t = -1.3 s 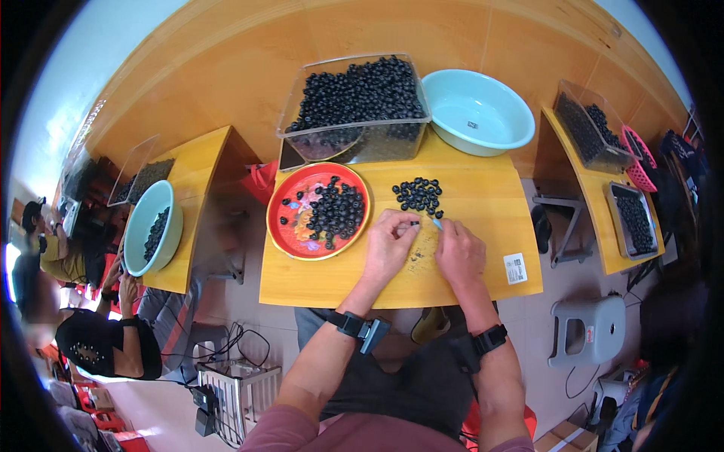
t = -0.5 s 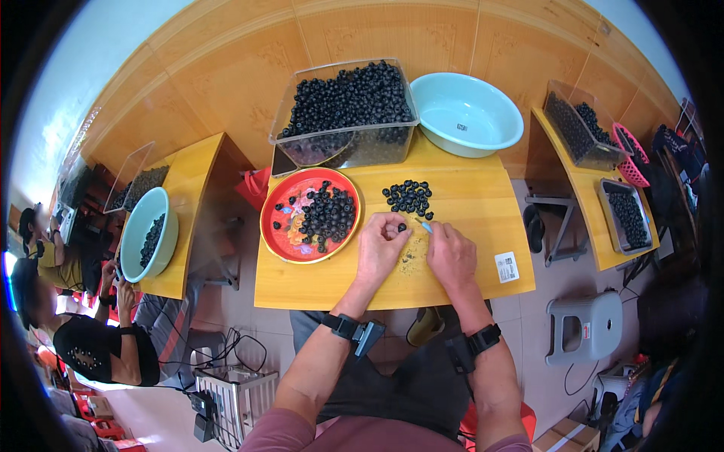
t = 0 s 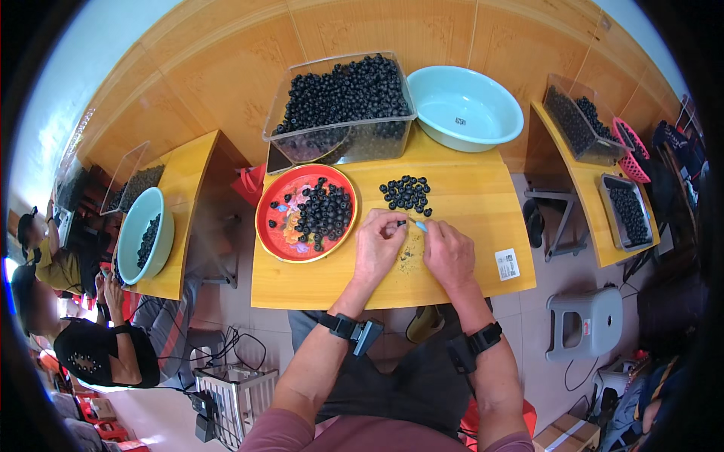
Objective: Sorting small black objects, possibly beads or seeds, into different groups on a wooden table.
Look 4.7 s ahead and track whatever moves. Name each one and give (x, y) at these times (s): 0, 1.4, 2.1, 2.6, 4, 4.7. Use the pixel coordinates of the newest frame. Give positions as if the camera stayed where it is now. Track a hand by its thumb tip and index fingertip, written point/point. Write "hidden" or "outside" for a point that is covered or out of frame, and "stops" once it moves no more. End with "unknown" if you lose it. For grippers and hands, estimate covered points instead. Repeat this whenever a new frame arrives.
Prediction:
first handful of black beads: (400, 224) (323, 210) hidden hidden hidden hidden
second handful of black beads: hidden hidden (390, 205) (402, 218) (406, 222) (406, 223)
left hand: (405, 227)/(402, 216) (334, 207)/(331, 197) (395, 211)/(385, 206) (405, 220)/(399, 212) (409, 226)/(403, 212) (411, 226)/(409, 218)

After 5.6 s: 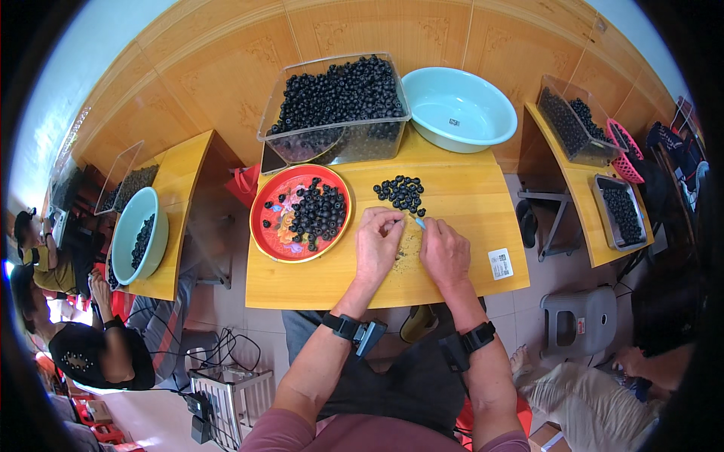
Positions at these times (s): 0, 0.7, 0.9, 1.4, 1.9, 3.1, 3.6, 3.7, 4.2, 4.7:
left hand: (402, 224)/(400, 217) (403, 228)/(398, 212) (403, 227)/(398, 212) (394, 222)/(390, 214) (369, 196)/(374, 181) (400, 221)/(397, 211) stops

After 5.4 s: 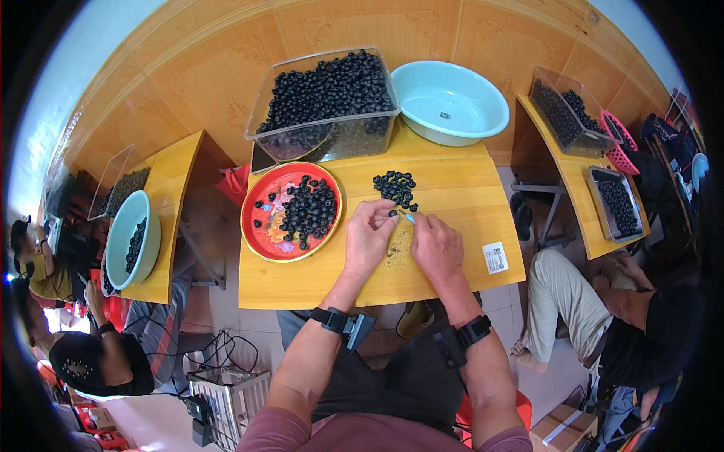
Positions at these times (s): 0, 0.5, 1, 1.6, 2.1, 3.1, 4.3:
third handful of black beads: (393, 214) (315, 198) hidden hidden hidden hidden hidden
fourth handful of black beads: hidden hidden (380, 205) (392, 213) (392, 216) (396, 216) hidden
left hand: (395, 217)/(390, 205) (327, 198)/(322, 183) (387, 211)/(373, 206) (396, 217)/(390, 208) (396, 221)/(392, 206) (399, 222)/(392, 209) (388, 211)/(383, 200)

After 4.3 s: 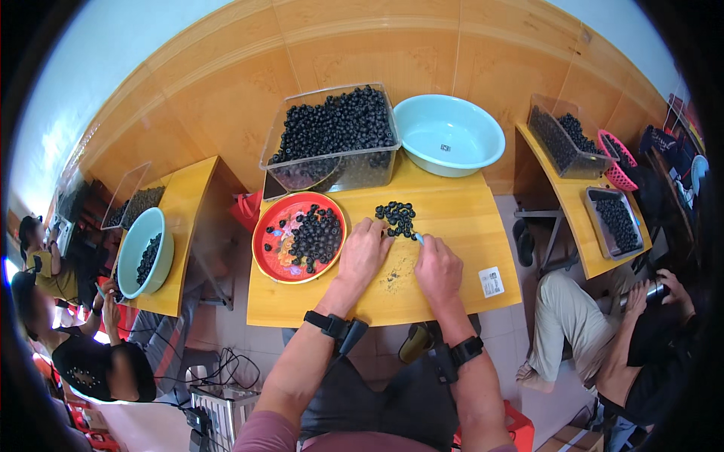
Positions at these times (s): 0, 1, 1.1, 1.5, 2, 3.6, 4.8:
fifth handful of black beads: (390, 233) (396, 245) (396, 246) (392, 250) (392, 245) (389, 244) hidden
left hand: (389, 239)/(384, 229) (399, 252)/(396, 239) (399, 253)/(396, 239) (397, 257)/(395, 245) (396, 251)/(392, 240) (393, 247)/(391, 240) (390, 242)/(389, 233)

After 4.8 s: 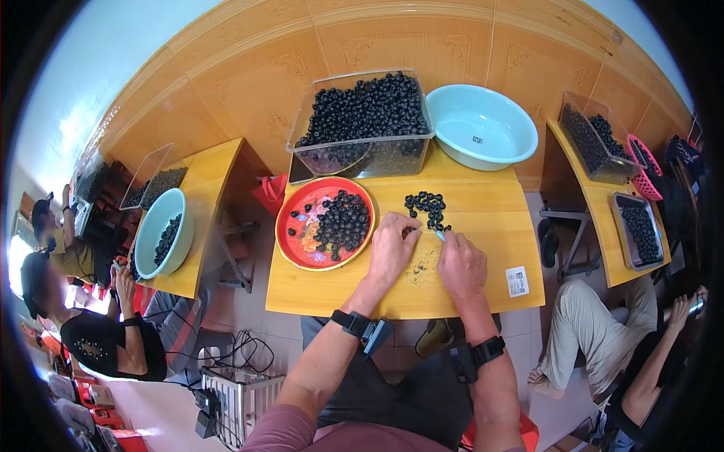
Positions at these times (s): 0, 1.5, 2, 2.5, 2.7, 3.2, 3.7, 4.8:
sixth handful of black beads: (407, 231) (421, 237) (419, 236) hidden hidden hidden hidden hidden
seventh handful of black beads: hidden hidden hidden hidden hidden (406, 229) (421, 234) (419, 231)
left hand: (418, 233)/(417, 224) (424, 243)/(419, 226) (421, 240)/(420, 233) (373, 218)/(380, 202) (408, 221)/(416, 212) (409, 234)/(406, 221) (423, 238)/(418, 223) (422, 238)/(416, 224)

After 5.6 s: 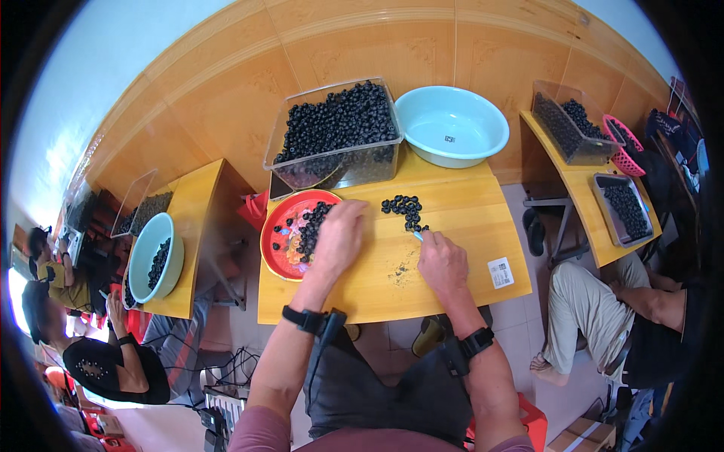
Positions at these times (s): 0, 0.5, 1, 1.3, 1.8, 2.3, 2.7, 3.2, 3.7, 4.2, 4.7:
left hand: (356, 220)/(362, 204) (383, 245)/(390, 222) (390, 242)/(389, 231) (395, 245)/(388, 234) (401, 240)/(395, 232) (404, 244)/(398, 230) (401, 243)/(394, 229) (391, 238)/(390, 231) (368, 224)/(366, 213) (390, 229)/(382, 223) (399, 236)/(395, 224)

